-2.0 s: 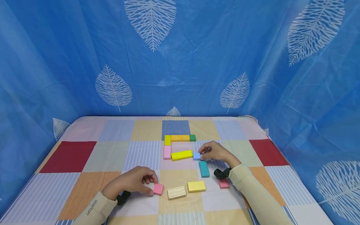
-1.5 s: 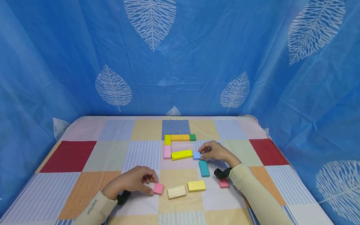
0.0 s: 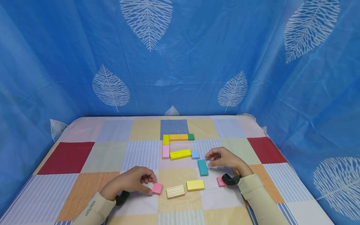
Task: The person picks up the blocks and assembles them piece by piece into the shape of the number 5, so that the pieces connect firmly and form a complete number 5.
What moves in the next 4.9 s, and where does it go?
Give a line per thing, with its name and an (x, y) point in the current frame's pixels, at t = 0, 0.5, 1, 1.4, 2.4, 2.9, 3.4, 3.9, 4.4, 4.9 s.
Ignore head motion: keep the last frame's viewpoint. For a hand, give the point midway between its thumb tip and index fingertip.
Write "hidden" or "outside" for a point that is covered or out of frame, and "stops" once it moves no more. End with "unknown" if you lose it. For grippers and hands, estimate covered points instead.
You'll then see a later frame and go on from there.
teal rectangular block: (202, 167) (203, 167) (203, 168) (202, 167) (198, 166) (197, 165) (197, 165) (197, 165) (197, 164) (196, 162)
right hand: (208, 163) (208, 167) (209, 169) (207, 168) (204, 168) (203, 167) stops

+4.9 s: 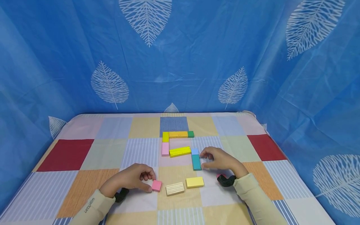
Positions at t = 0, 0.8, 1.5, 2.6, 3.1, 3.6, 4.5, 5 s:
right hand: (202, 163) (195, 165) (195, 181) (193, 182) (194, 180) (194, 180) (194, 180) (191, 178)

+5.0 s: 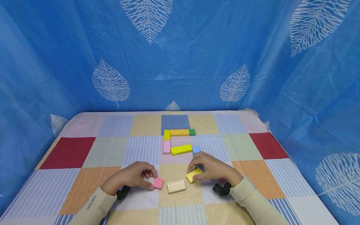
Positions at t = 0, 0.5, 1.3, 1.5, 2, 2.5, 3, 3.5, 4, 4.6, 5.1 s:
right hand: (193, 176) (186, 175) (182, 187) (182, 188) (183, 186) (184, 184) (184, 183) (184, 183) (184, 183) (191, 172) (204, 166)

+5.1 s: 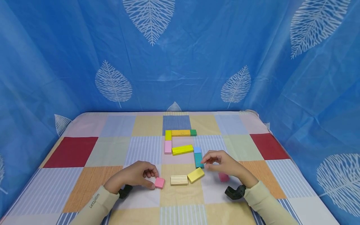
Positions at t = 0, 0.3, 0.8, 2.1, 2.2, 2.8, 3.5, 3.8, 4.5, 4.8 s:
small pink square block: (224, 177) (224, 177) (224, 177) (224, 177) (224, 177) (224, 177) (224, 177) (223, 177) (221, 172) (218, 169)
right hand: (205, 166) (214, 167) (224, 172) (227, 177) (227, 177) (227, 177) (226, 178) (226, 178) (224, 173) (220, 170)

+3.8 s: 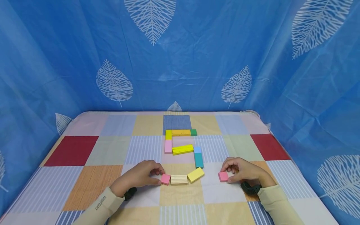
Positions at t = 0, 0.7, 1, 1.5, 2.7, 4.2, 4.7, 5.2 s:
small pink square block: (223, 177) (221, 172) (218, 169) (208, 166) (188, 161) (179, 167) stops
right hand: (226, 178) (224, 173) (220, 170) (210, 167) (190, 163) (186, 164) (203, 165) (205, 173)

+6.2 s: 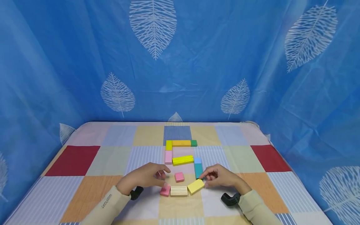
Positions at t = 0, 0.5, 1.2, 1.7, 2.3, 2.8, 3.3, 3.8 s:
small pink square block: (179, 177) (179, 177) (179, 176) (173, 175) (161, 175) (158, 178) (159, 181) (160, 182)
left hand: (169, 182) (179, 177) (180, 179) (172, 179) (161, 179) (158, 181) (159, 183) (160, 184)

